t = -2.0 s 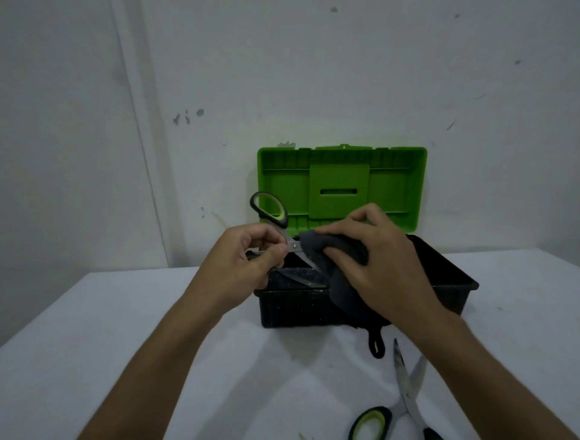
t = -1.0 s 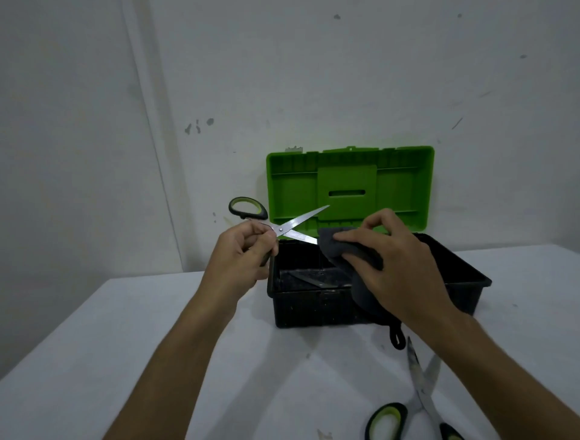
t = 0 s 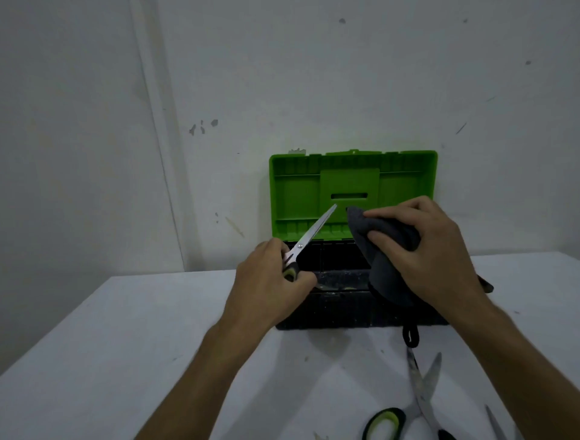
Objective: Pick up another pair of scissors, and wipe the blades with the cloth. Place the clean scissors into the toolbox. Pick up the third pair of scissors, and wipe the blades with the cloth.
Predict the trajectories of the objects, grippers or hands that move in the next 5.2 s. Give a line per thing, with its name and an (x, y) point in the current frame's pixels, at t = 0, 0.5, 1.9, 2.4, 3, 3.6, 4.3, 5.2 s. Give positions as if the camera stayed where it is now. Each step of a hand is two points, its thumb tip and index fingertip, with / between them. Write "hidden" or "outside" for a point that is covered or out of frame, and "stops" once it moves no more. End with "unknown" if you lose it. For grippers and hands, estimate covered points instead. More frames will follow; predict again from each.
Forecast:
dark gray cloth: (385, 257) (400, 252) (467, 373) (496, 375) (428, 276) (395, 255) (403, 256) (407, 229)
small green-and-black scissors: (299, 246) (327, 248) (343, 279) stops
large green-and-black scissors: (422, 402) (422, 402) (422, 402) (400, 381) (348, 265) (349, 244) (353, 252) (358, 244)
left hand: (306, 266)/(290, 262) (336, 259)/(322, 250) (410, 413)/(374, 369) (387, 387)/(372, 378) (346, 268)/(343, 281) (357, 246)/(328, 265) (367, 253)/(333, 271) (364, 249)/(339, 269)
right hand: (371, 233)/(366, 211) (380, 242)/(378, 233) (424, 330)/(421, 320) (449, 334)/(441, 315) (412, 242)/(396, 216) (375, 237)/(366, 216) (390, 219)/(383, 206) (405, 229)/(400, 174)

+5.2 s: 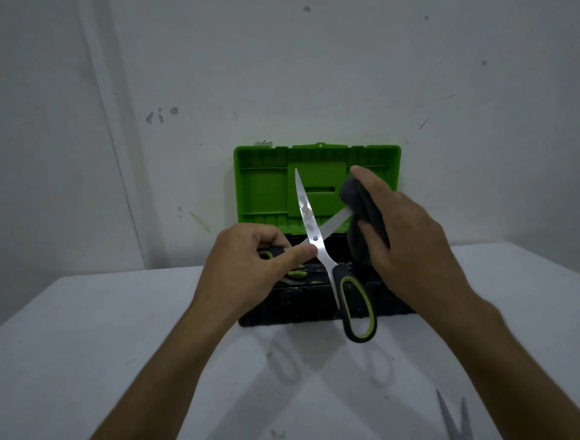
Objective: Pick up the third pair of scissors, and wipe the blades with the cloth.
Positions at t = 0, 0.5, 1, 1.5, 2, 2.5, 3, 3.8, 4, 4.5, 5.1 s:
dark gray cloth: (362, 222) (329, 236) (342, 238) (333, 248) (369, 242) (387, 224) (383, 235) (351, 226) (360, 218) (361, 215) (334, 232)
large green-and-black scissors: (315, 239) (298, 241) (301, 243) (311, 263) (319, 280) (327, 289) (337, 291) (303, 237) (305, 248) (295, 238) (271, 231)
left hand: (317, 243)/(294, 264) (304, 240)/(275, 260) (310, 245)/(276, 264) (320, 264)/(283, 276) (326, 279)/(287, 292) (328, 290)/(294, 299) (335, 295)/(303, 302) (308, 246)/(288, 271) (313, 258)/(286, 277) (298, 244)/(268, 257) (263, 239)/(263, 236)
right hand: (361, 223)/(356, 167) (325, 232)/(316, 196) (331, 236)/(327, 206) (317, 255)/(309, 224) (345, 247)/(332, 222) (367, 228)/(359, 203) (356, 232)/(352, 204) (329, 230)/(324, 189) (342, 222)/(343, 190) (347, 216)/(349, 182) (321, 234)/(317, 200)

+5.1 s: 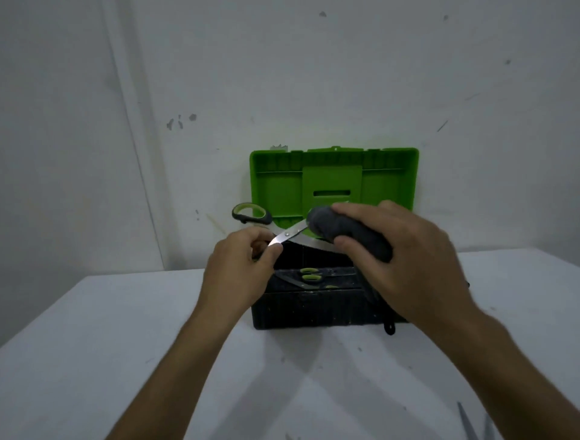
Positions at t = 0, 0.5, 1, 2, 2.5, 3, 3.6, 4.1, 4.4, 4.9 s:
dark gray cloth: (352, 236) (358, 243) (362, 246) (336, 290) (333, 274) (343, 264) (339, 256) (380, 240) (381, 246) (370, 254)
large green-and-black scissors: (287, 234) (304, 249) (295, 260) (279, 258) (280, 254) (284, 242) (294, 253) (289, 236) (281, 229) (285, 229)
left hand: (279, 242)/(280, 239) (294, 257)/(296, 249) (287, 262)/(293, 257) (272, 263)/(276, 258) (275, 253)/(276, 251) (275, 250)/(276, 246) (286, 259)/(287, 256) (271, 246)/(290, 227) (273, 242)/(270, 241) (289, 239)/(269, 243)
right hand: (338, 238)/(334, 204) (343, 250)/(347, 228) (345, 247)/(347, 229) (323, 295)/(299, 272) (323, 278)/(307, 253) (335, 272)/(317, 247) (328, 262)/(321, 235) (364, 227)/(360, 209) (373, 214)/(369, 201) (372, 217)/(357, 204)

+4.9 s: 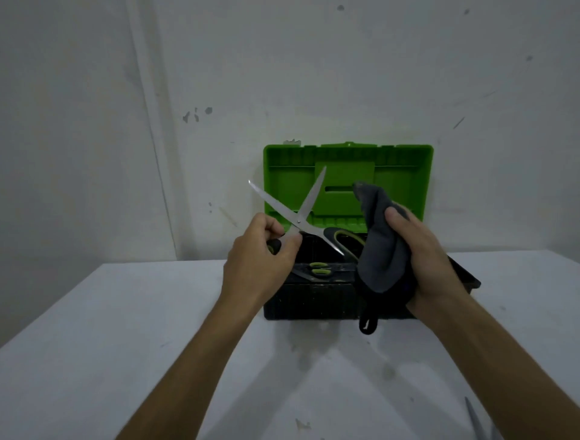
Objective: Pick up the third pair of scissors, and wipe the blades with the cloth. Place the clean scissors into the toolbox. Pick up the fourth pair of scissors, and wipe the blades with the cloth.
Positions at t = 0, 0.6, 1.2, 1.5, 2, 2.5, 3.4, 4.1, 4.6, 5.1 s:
dark gray cloth: (382, 249) (380, 256) (413, 229) (393, 247) (388, 282) (358, 367) (330, 229) (357, 229) (346, 249) (363, 233)
large green-and-black scissors: (300, 222) (292, 219) (338, 251) (341, 269) (334, 272) stops
blue-and-black scissors: outside outside outside outside outside outside (308, 240) (304, 257) (309, 256) (296, 255)
left hand: (303, 232)/(284, 236) (318, 239)/(318, 245) (345, 260)/(340, 256) (339, 272)/(341, 268) (338, 280)/(335, 283) outside (305, 238)/(300, 268) (313, 253)/(296, 273) (318, 255)/(305, 270) (307, 257)/(292, 268)
right hand: (387, 213)/(371, 200) (383, 219)/(361, 205) (397, 228)/(394, 216) (381, 250)/(376, 236) (378, 285)/(376, 262) (348, 382)/(347, 346) (342, 228)/(327, 198) (346, 240)/(347, 213) (338, 258)/(330, 228) (355, 240)/(349, 210)

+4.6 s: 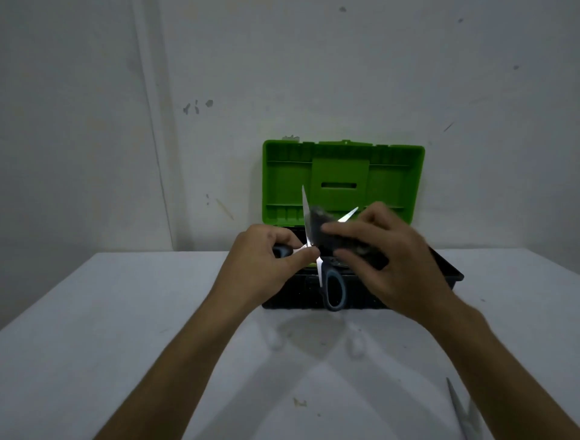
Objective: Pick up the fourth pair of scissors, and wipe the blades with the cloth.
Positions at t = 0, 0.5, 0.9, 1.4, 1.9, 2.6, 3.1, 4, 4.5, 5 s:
dark gray cloth: (344, 240) (361, 225) (322, 250) (333, 259) (401, 205) (363, 230) (344, 247) (320, 268) (316, 268) (319, 305)
blue-and-black scissors: (313, 245) (300, 243) (316, 264) (326, 281) (294, 246) (301, 244) (291, 235) (293, 245) (287, 244) (272, 227)
left hand: (319, 245)/(306, 258) (308, 246)/(294, 256) (323, 269)/(283, 237) (331, 287)/(296, 255) (298, 240)/(281, 255) (297, 242)/(307, 253) (280, 232)/(279, 256) (279, 240)/(283, 261) (275, 239)/(280, 262) (258, 227)/(264, 249)
right hand: (337, 248)/(330, 220) (352, 232)/(348, 204) (328, 255)/(305, 231) (333, 266)/(310, 239) (390, 198)/(384, 165) (350, 236)/(348, 211) (336, 255)/(325, 226) (322, 276)/(299, 248) (317, 278)/(294, 250) (313, 305)/(286, 289)

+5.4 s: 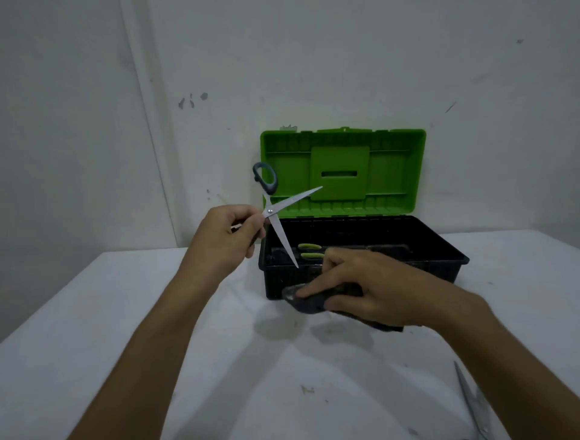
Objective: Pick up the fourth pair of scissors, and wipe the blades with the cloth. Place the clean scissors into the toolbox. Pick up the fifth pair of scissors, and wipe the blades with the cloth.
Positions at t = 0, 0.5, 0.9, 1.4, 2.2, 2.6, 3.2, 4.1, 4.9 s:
dark gray cloth: (326, 299) (336, 234) (384, 217) (396, 225) (395, 226) (394, 217) (418, 225) (495, 355) (390, 236)
blue-and-black scissors: (270, 211) (308, 236) (294, 223) (296, 232) (300, 224) (323, 222) (353, 247) (357, 250) (357, 250)
red-and-black scissors: (481, 425) (481, 425) (481, 425) (481, 425) (481, 425) hidden hidden (499, 409) (346, 236)
left hand: (257, 214)/(265, 231) (294, 229)/(304, 238) (282, 223)/(290, 232) (279, 235)/(285, 232) (302, 241)/(286, 231) (328, 229)/(316, 218) (357, 236)/(352, 229) (457, 411)/(444, 386) (331, 249)/(334, 254)
right hand: (320, 298)/(292, 285) (334, 240)/(320, 208) (376, 218)/(369, 192) (384, 206)/(376, 182) (380, 208)/(372, 189) (381, 213)/(385, 189) (404, 223)/(407, 209) (473, 320)/(474, 306) (381, 214)/(377, 187)

